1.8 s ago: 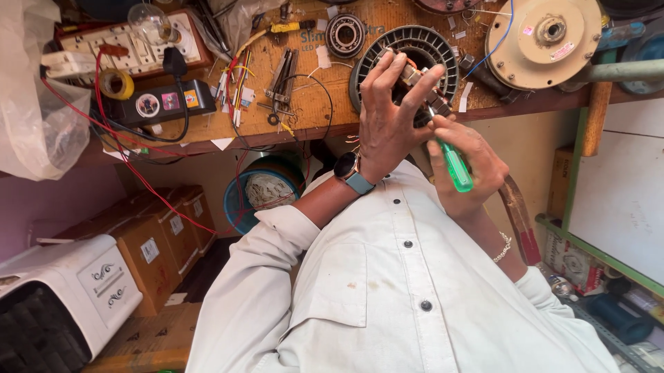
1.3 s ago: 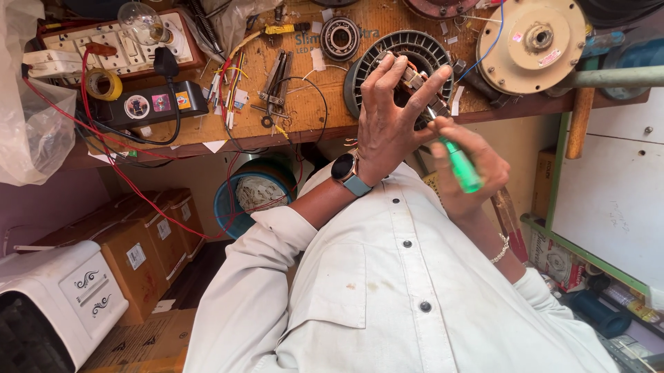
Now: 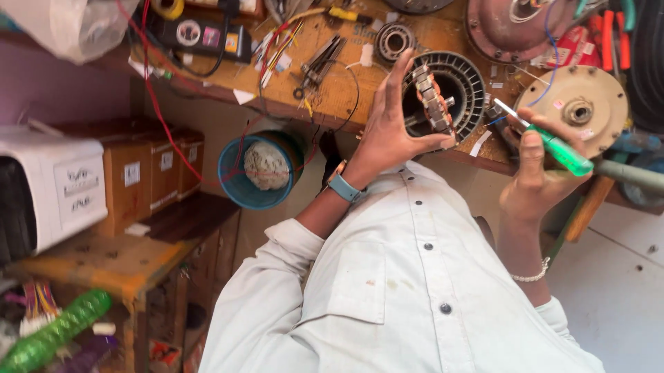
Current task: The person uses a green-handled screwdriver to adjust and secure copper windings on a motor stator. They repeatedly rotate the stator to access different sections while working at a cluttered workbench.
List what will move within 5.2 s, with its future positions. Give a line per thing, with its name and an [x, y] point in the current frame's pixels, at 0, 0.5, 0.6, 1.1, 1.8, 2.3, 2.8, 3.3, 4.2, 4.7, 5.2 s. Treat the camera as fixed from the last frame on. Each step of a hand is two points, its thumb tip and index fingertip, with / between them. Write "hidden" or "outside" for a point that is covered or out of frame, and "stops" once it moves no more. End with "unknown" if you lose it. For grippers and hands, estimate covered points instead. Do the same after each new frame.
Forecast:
green-handled screwdriver: [548, 141] [569, 121] [574, 128] [561, 155] [492, 154] [498, 134] [525, 169] [505, 168] [497, 172] [535, 179] [538, 177]
motor stator with copper windings: [432, 100] [460, 106] [463, 107] [466, 104] [462, 104] [458, 101] [460, 102] [465, 105] [459, 104] [461, 104] [466, 105]
left hand: [452, 148]/[405, 54] [468, 155]/[467, 103] [477, 154]/[467, 98] [477, 149]/[479, 72] [477, 149]/[471, 71] [480, 146]/[470, 70] [477, 151]/[466, 68] [483, 147]/[471, 71] [479, 149]/[468, 69] [474, 153]/[463, 70] [462, 154]/[475, 100]
right hand: [530, 130]/[541, 118] [551, 117]/[559, 103] [554, 124]/[565, 110] [542, 146]/[543, 136] [476, 134]/[491, 127] [472, 119]/[493, 108] [499, 155]/[518, 143] [484, 151]/[499, 141] [477, 154]/[490, 144] [521, 166]/[530, 155] [522, 165]/[530, 150]

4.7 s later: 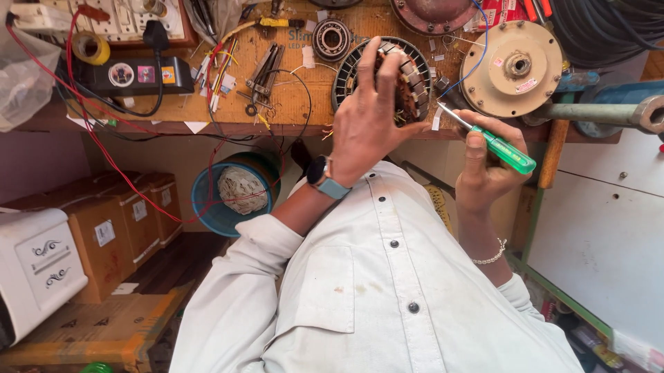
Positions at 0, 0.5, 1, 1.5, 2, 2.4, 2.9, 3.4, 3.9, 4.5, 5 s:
green-handled screwdriver: [490, 140] [491, 137] [474, 133] [462, 137] [443, 139] [431, 153] [436, 159] [439, 151] [471, 137] [440, 139] [439, 135]
left hand: [429, 127]/[397, 51] [419, 131]/[416, 76] [425, 131]/[391, 48] [428, 123]/[402, 44] [419, 119]/[403, 41] [421, 127]/[401, 48] [422, 128]/[399, 49] [424, 128]/[406, 56] [433, 139]/[413, 59] [423, 129]/[399, 46] [425, 129]/[399, 48]
right hand: [473, 131]/[480, 117] [474, 129]/[478, 113] [450, 124]/[456, 109] [437, 125]/[448, 110] [420, 123]/[430, 110] [413, 131]/[422, 121] [413, 142]/[422, 133] [424, 137]/[433, 125] [453, 126]/[463, 114] [417, 121]/[430, 111] [418, 118]/[431, 104]

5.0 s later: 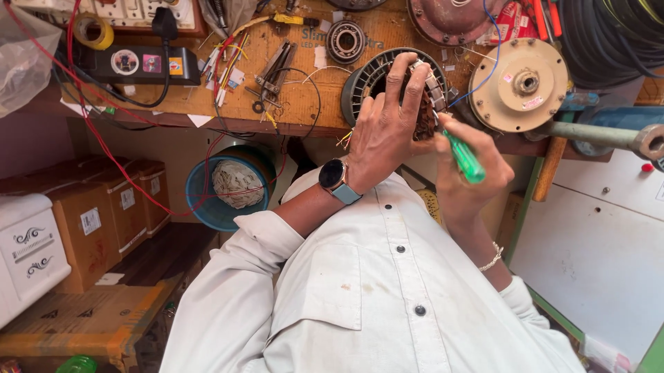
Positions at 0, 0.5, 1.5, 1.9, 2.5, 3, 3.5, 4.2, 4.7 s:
green-handled screwdriver: [460, 151] [495, 159] [485, 158] [462, 165] [469, 156] [453, 167] [511, 144] [473, 155] [470, 154]
left hand: [439, 142]/[423, 62] [433, 150]/[445, 79] [443, 140]/[428, 58] [440, 143]/[435, 60] [440, 140]/[434, 61] [443, 141]/[435, 61] [442, 136]/[410, 54] [442, 138]/[432, 60] [442, 139]/[436, 59]
right hand: [440, 133]/[453, 121] [476, 146]/[482, 133] [467, 147]/[477, 134] [445, 145]/[457, 136] [448, 139]/[461, 131] [440, 142]/[454, 131] [494, 134]/[500, 122] [450, 141]/[460, 129] [450, 137]/[458, 125]

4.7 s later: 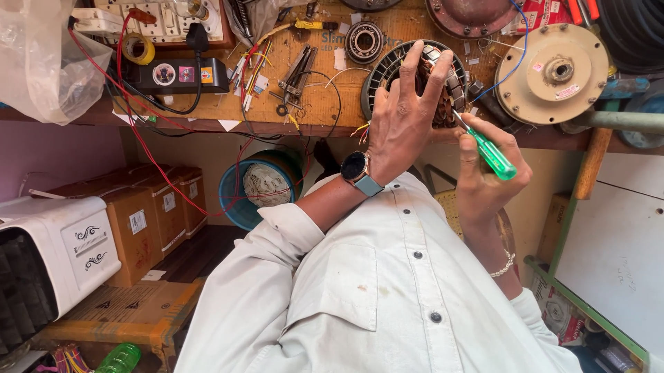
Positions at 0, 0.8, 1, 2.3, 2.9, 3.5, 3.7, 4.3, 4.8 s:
green-handled screwdriver: [487, 148] [479, 150] [518, 146] [475, 166] [541, 148] [521, 148] [519, 146] [504, 149] [487, 158]
motor stator with copper windings: [439, 87] [437, 89] [437, 91] [438, 89] [447, 83] [436, 90] [436, 89] [448, 86] [453, 87]
left hand: [461, 134]/[449, 52] [461, 135]/[442, 53] [463, 135]/[433, 51] [461, 139]/[443, 57] [469, 132]/[471, 49] [450, 141]/[434, 56] [451, 139]/[428, 55] [465, 134]/[450, 47] [461, 137]/[452, 51]
right hand: [464, 131]/[474, 118] [463, 133]/[473, 117] [503, 134]/[511, 117] [456, 148]/[465, 134] [518, 138]/[524, 125] [498, 139]/[502, 124] [492, 141]/[495, 124] [476, 135]/[484, 123] [465, 146]/[475, 132]

